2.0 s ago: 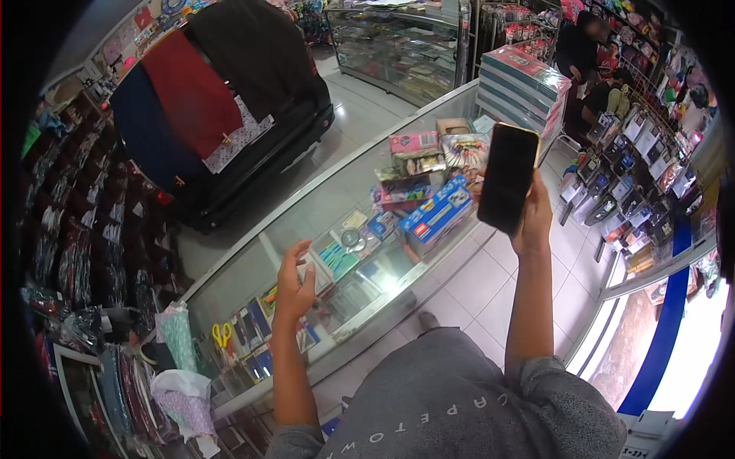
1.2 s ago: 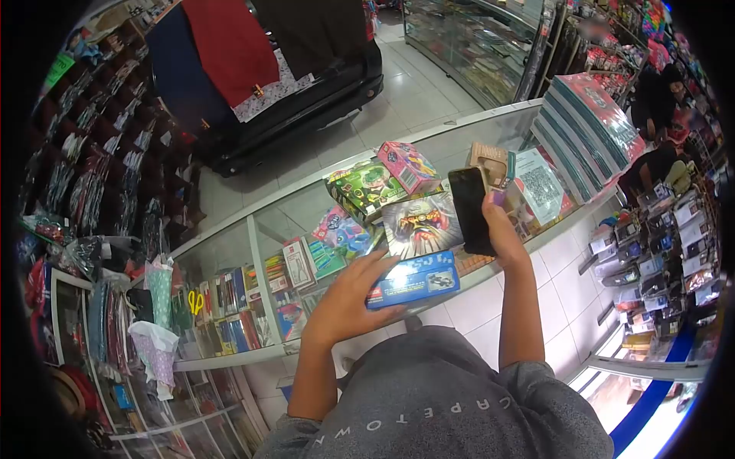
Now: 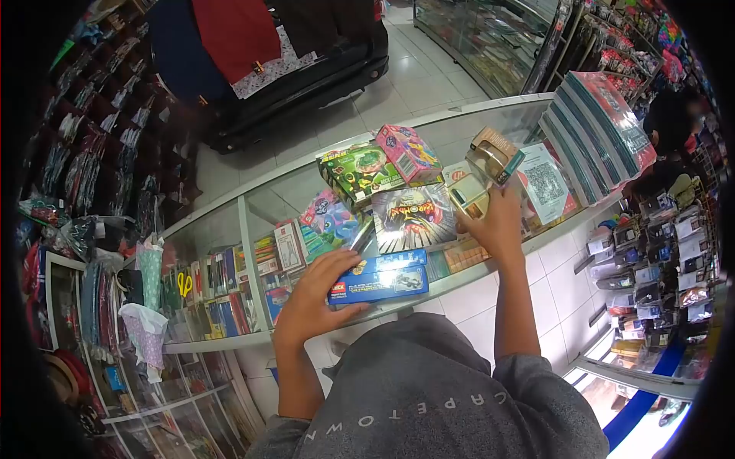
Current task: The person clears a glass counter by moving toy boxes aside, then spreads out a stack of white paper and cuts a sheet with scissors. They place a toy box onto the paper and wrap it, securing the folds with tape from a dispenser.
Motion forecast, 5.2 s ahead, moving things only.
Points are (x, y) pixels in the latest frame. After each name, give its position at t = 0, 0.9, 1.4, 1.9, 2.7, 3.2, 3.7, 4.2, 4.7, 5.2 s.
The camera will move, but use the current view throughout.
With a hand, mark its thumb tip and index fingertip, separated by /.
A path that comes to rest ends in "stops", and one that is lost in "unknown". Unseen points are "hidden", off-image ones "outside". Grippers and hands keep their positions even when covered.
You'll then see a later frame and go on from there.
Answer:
smartphone in cream case: (470, 197) (471, 200) (480, 220) (480, 220) (480, 220) (480, 220) (480, 220) (480, 220) hidden hidden
blue Lego box: (378, 279) (378, 276) (333, 290) (305, 299) (296, 286) (279, 256) (297, 243) stops
red and blue game box: (363, 239) (362, 238) (319, 252) (282, 264) (316, 217) (324, 218) stops
small round clear object: hidden hidden hidden hidden hidden hidden hidden (291, 299) (288, 247) (288, 247)
left hand: (365, 306)/(359, 260) (365, 306)/(359, 259) (322, 323)/(306, 274) (279, 307)/(281, 280) (313, 318)/(230, 280) (294, 294)/(269, 258) (316, 295)/(286, 247) (258, 329)/(238, 293) (145, 339)/(134, 326) (163, 329)/(137, 317)
right hand: (463, 215)/(489, 192) (461, 220)/(488, 193) (378, 299)/(379, 243) (313, 326)/(294, 282) (327, 258)/(333, 224) (332, 260)/(340, 226) (323, 257)/(327, 233) (257, 324)/(248, 309) (148, 308)/(148, 292) (129, 294)/(134, 264)

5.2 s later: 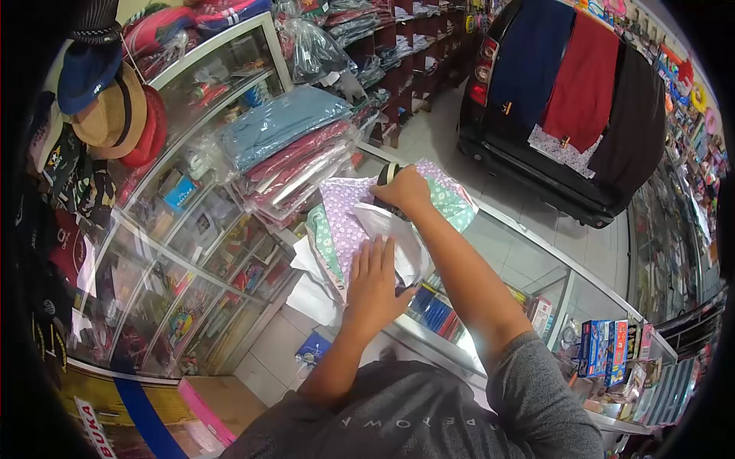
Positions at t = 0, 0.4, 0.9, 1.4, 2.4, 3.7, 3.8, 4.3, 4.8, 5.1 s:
black tape dispenser: (388, 186) (419, 179) (429, 154) (380, 161) (378, 154) stops
stack of floral wrapping paper: (373, 229) (372, 235) (399, 244) (388, 241) (409, 238) (426, 260) (426, 262) stops
left hand: (409, 287)/(388, 239) (385, 281)/(388, 238) (379, 306)/(400, 262) (388, 312)/(405, 277) (423, 329)/(374, 249) (444, 386)/(464, 328) (455, 359)/(459, 331) (397, 336)/(404, 339) (402, 331)/(418, 329) (406, 339)/(384, 328)
right hand: (372, 190)/(409, 175) (409, 163)/(431, 169) (427, 126)/(437, 133) (379, 141)/(391, 147) (422, 278)/(436, 268) (496, 356)/(511, 334) (503, 356)/(520, 334) (501, 366)/(492, 336) (492, 391)/(471, 382) (489, 399)/(481, 378)

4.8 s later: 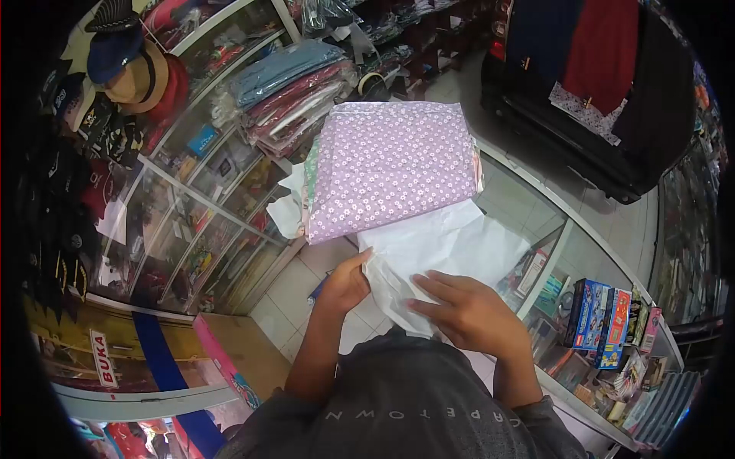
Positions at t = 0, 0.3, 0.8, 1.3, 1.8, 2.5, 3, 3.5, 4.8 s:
stack of floral wrapping paper: (393, 184) (395, 185) (388, 173) (393, 169) (400, 171) (416, 234) (408, 233) (409, 234) (422, 224)
left hand: (365, 247)/(385, 250) (370, 256)/(357, 248) (314, 165)/(296, 166) (338, 174)/(330, 165) (333, 205)/(316, 183) (355, 306)/(378, 291) (286, 275)/(265, 253) (358, 265)/(355, 252) (372, 264)/(350, 234)
right hand: (441, 324)/(409, 300) (435, 331)/(430, 304) (414, 241)/(415, 196) (412, 243)/(412, 204) (473, 195)/(470, 185) (552, 253)/(580, 229) (443, 306)/(445, 273) (439, 305)/(444, 271) (429, 310)/(447, 266)

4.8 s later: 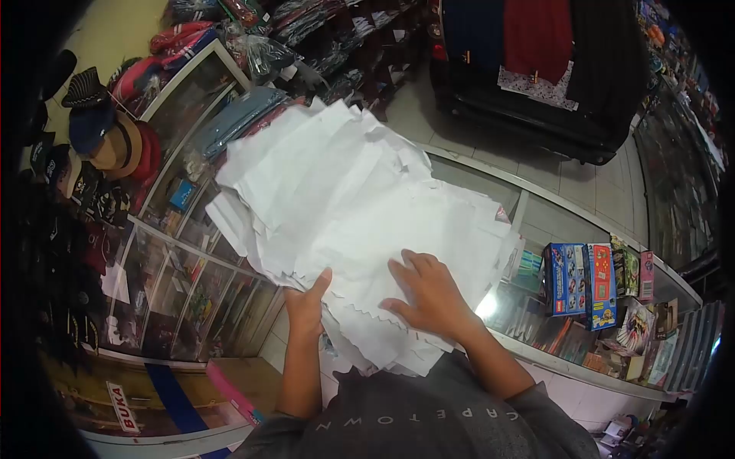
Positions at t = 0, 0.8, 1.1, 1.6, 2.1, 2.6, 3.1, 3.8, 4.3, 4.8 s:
stack of floral wrapping paper: (367, 229) (526, 221) (541, 247) (549, 265) (549, 272) (553, 283) (543, 285) (576, 321) (546, 207) (373, 133)
purple floral paper sheet: hidden (542, 238) (550, 293) (497, 351) (497, 358) hidden hidden (508, 382) (521, 317) (435, 262)
left hand: (331, 273)/(310, 252) (459, 345)/(452, 278) (472, 378)/(486, 321) (461, 311)/(471, 283) (499, 333)/(514, 286) (491, 354)/(509, 324) (492, 393)/(522, 332) (338, 249)/(359, 227) (399, 221)/(391, 198) (407, 248)/(403, 227)
right hand: (387, 304)/(395, 262) (396, 352)/(431, 280) (475, 299)/(473, 296) (504, 309)/(509, 293) (495, 331)/(506, 298) (500, 315)/(514, 282) (507, 331)/(517, 304) (593, 292)/(602, 264) (659, 204)/(645, 190) (473, 87)/(465, 79)

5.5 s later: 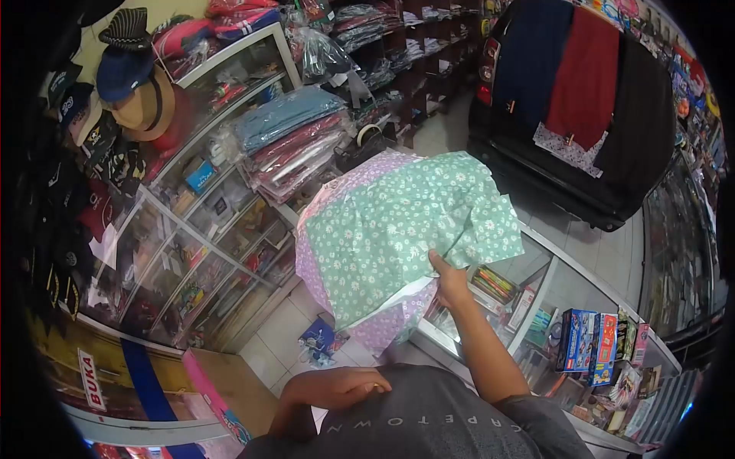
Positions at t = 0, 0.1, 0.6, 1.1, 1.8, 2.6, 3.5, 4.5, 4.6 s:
purple floral paper sheet: (396, 316) (394, 316) (425, 270) (426, 270) (517, 278) (424, 212) (416, 239) (402, 242) (402, 242)
left hand: (373, 389)/(388, 388) (377, 383)/(391, 381) (432, 288)/(403, 231) (436, 287)/(404, 230) (438, 274)/(408, 231) (424, 282)/(417, 250) (369, 263)/(354, 230) (365, 156)/(350, 140) (365, 157)/(350, 141)
right hand: (428, 252)/(433, 239) (427, 253)/(435, 239) (425, 235)/(437, 227) (443, 254)/(451, 249) (547, 282)/(563, 269) (474, 228)/(492, 223) (463, 228)/(518, 208) (394, 234)/(410, 205) (395, 233)/(410, 205)

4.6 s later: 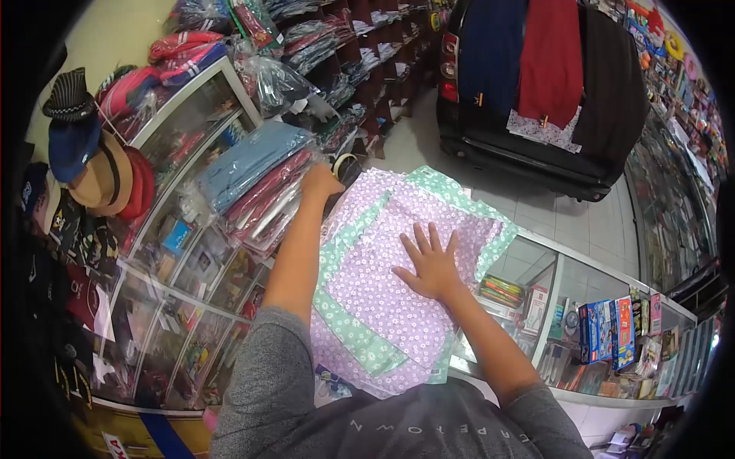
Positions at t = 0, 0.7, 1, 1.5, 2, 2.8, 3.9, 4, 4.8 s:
black tape dispenser: (341, 176) (335, 155) (374, 190) (397, 231) (385, 225) (385, 225) (385, 225) (385, 225) (375, 211)
purple floral paper sheet: (402, 270) (402, 270) (402, 270) (402, 270) (402, 270) (402, 270) (402, 270) (402, 270) (388, 254)
yellow-handled scissors: hidden hidden (357, 187) (387, 241) (427, 299) (498, 309) stops
left hand: (345, 191)/(326, 175) (336, 172)/(321, 160) (384, 210)/(362, 193) (394, 250)/(391, 214) (418, 310)/(418, 270) (439, 311)/(427, 279) (421, 303)/(406, 267) (417, 300)/(403, 265) (365, 248)/(342, 212)
right hand: (395, 270)/(405, 235) (393, 270)/(404, 234) (403, 260)/(421, 233) (426, 242)/(442, 220) (421, 312)/(419, 307) (482, 312)/(496, 286) (434, 278)/(445, 278) (431, 276)/(441, 276) (423, 243)/(449, 229)

